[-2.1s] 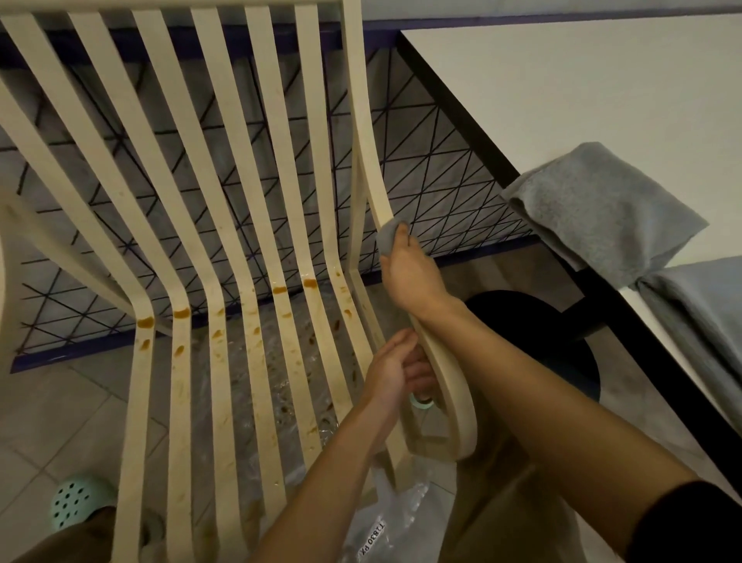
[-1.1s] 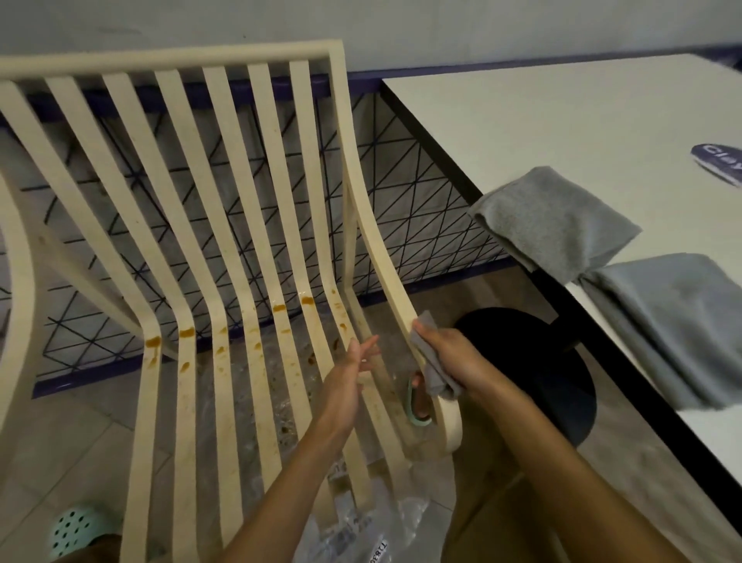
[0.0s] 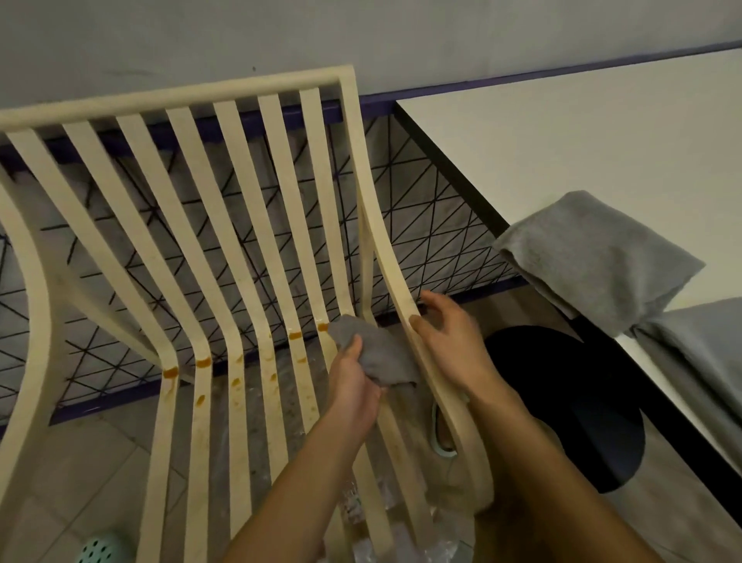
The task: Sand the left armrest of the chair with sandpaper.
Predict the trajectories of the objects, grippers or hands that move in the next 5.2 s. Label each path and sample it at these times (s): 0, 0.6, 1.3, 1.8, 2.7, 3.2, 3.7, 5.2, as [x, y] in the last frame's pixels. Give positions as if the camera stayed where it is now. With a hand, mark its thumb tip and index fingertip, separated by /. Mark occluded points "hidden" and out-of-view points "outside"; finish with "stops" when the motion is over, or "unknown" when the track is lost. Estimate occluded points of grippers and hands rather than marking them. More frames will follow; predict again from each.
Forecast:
small grey sanding cloth: [374, 349] [367, 249] [393, 338] [407, 319] [409, 337] [430, 369] [462, 434] [421, 365]
left hand: [361, 339]/[377, 340] [365, 214]/[375, 235] [396, 311]/[400, 319] [370, 352]/[386, 336] [423, 433]/[425, 403] [414, 419]/[421, 398] [410, 460]/[426, 447] [400, 475]/[416, 467]
right hand: [413, 314]/[414, 294] [401, 306]/[401, 312] [416, 340]/[429, 302] [427, 326]/[412, 287] [416, 353]/[418, 317] [437, 389]/[441, 350] [444, 448]/[463, 404] [416, 381]/[425, 348]

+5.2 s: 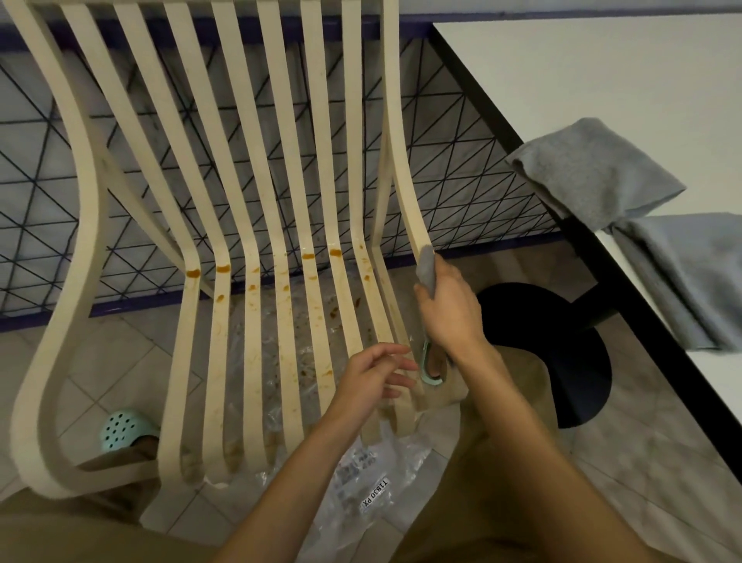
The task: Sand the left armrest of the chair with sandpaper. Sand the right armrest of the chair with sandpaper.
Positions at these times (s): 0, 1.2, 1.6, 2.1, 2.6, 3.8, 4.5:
small grey sanding cloth: [425, 272] outside [49, 373] [74, 417] [3, 480] [3, 432] [29, 335]
left hand: [397, 353]/[411, 350] outside [53, 378]/[26, 361] [70, 421]/[63, 417] outside outside/[8, 433] outside/[7, 370]
right hand: [420, 283]/[431, 259] [174, 417]/[162, 414] [297, 416]/[296, 424] [298, 431]/[309, 433] [277, 459]/[285, 455] outside [9, 383]/outside

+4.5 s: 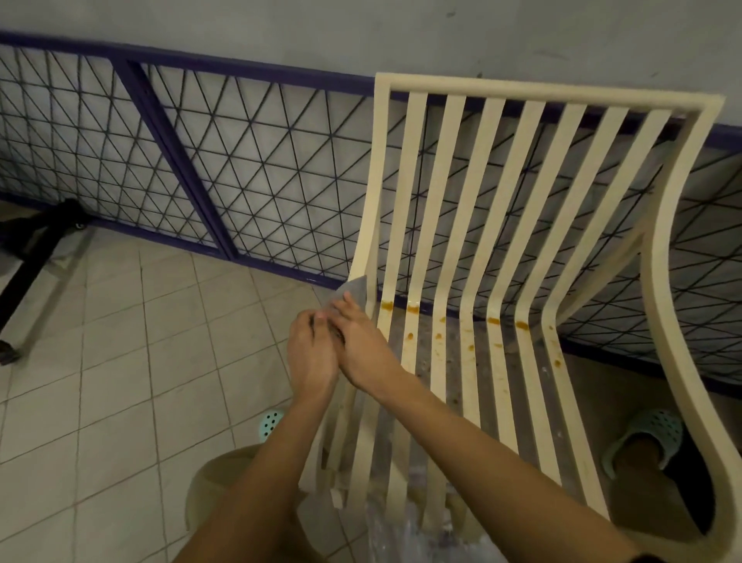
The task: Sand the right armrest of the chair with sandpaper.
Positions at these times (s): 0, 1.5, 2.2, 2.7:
small grey sanding cloth: [349, 296] [342, 323] [377, 130] [373, 185]
left hand: [316, 313]/[327, 313] [306, 309]/[329, 311] [364, 235]/[364, 226] [354, 239]/[355, 230]
right hand: [329, 324]/[321, 304] [336, 364]/[319, 339] [385, 157]/[359, 144] [362, 219]/[348, 204]

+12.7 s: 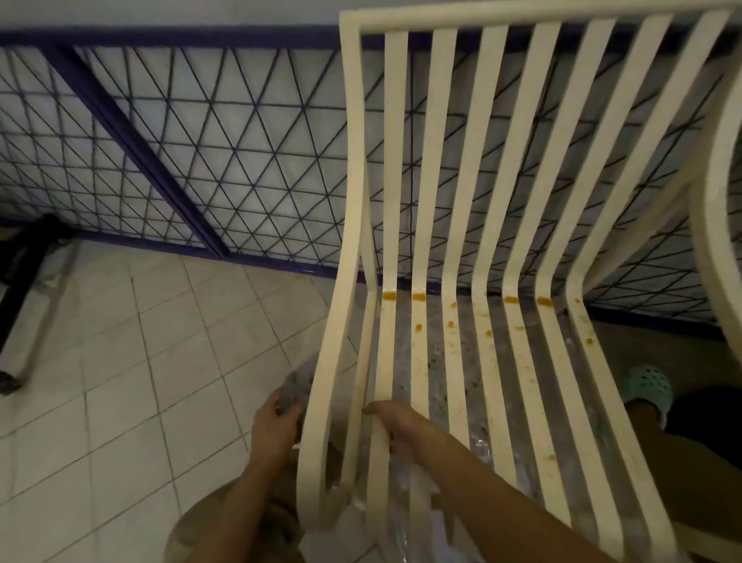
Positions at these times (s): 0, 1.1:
small grey sanding cloth: [297, 389] [602, 447]
left hand: [309, 394]/[306, 390] [577, 480]/[566, 411]
right hand: [358, 407]/[377, 406] [592, 470]/[589, 414]

